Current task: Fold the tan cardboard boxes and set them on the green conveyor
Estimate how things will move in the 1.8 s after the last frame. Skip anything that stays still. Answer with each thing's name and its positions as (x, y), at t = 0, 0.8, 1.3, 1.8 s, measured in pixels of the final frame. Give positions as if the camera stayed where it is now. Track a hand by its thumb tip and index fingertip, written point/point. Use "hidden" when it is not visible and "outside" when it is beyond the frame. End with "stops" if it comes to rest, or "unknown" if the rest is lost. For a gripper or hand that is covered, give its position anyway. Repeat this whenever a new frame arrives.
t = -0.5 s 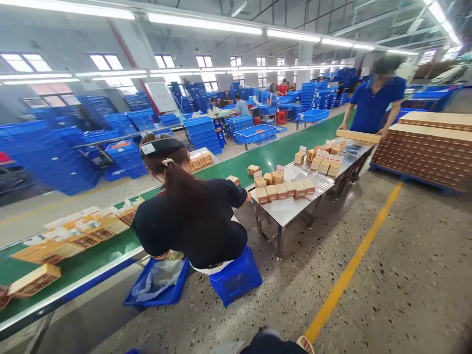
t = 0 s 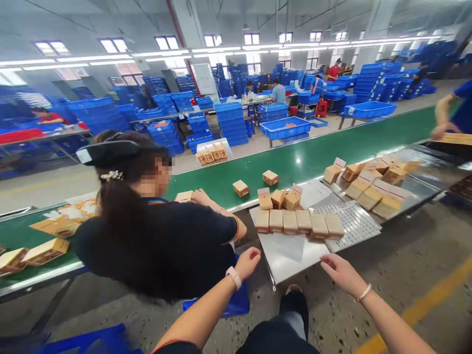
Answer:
left hand: (257, 255)/(258, 256) (259, 192)/(262, 196) (257, 193)/(258, 191) (259, 199)/(261, 200)
right hand: (320, 262)/(316, 261) (296, 192)/(294, 195) (290, 193)/(296, 195) (280, 193)/(278, 198)

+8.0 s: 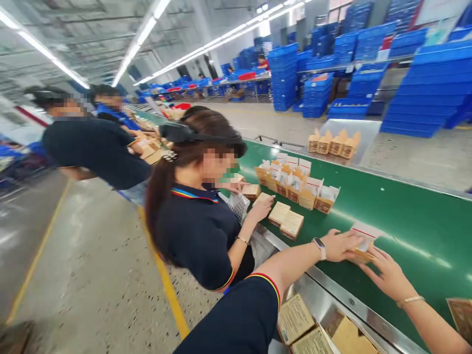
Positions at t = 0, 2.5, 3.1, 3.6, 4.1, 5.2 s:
tan cardboard box: hidden (405, 239) (431, 265) hidden hidden hidden
left hand: (356, 256)/(365, 241) (361, 239)/(360, 238) (296, 268)/(289, 264) unknown

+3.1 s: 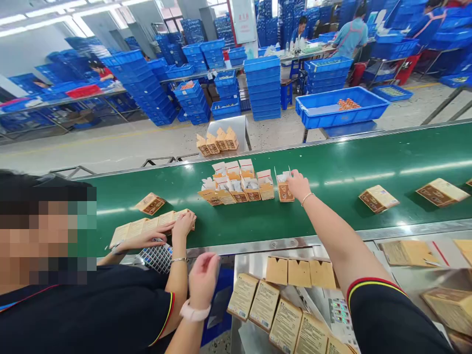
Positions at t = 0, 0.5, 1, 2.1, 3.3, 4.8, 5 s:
tan cardboard box: (285, 188) hidden hidden outside outside hidden hidden
left hand: (214, 255)/(212, 256) outside/(361, 339) unknown

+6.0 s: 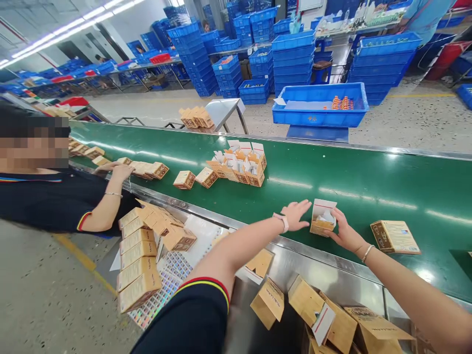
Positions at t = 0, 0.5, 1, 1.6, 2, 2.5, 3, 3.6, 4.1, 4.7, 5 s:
tan cardboard box: (323, 218) (351, 235) (366, 243) (311, 241) (366, 263) outside stops
tan cardboard box: (256, 175) (256, 175) (256, 175) (278, 179) (284, 181) (324, 238) (333, 250) (331, 245) (332, 242) (343, 245) (348, 248)
left hand: (307, 223)/(310, 207) (330, 232)/(331, 228) (343, 226)/(339, 222) (279, 185)/(273, 179) (294, 187)/(289, 182) (311, 235)/(308, 238) (319, 260)/(325, 249) (303, 251)/(321, 231) (328, 252)/(329, 243) (338, 239)/(331, 234) (318, 204)/(314, 192)
right hand: (324, 231)/(328, 212) (335, 231)/(328, 229) (341, 237)/(342, 225) (309, 260)/(297, 230) (357, 257)/(351, 232) outside/(455, 322) (331, 260)/(331, 234) (339, 274)/(329, 255) (333, 250)/(329, 251) (338, 238)/(342, 234) (345, 256)/(344, 234)

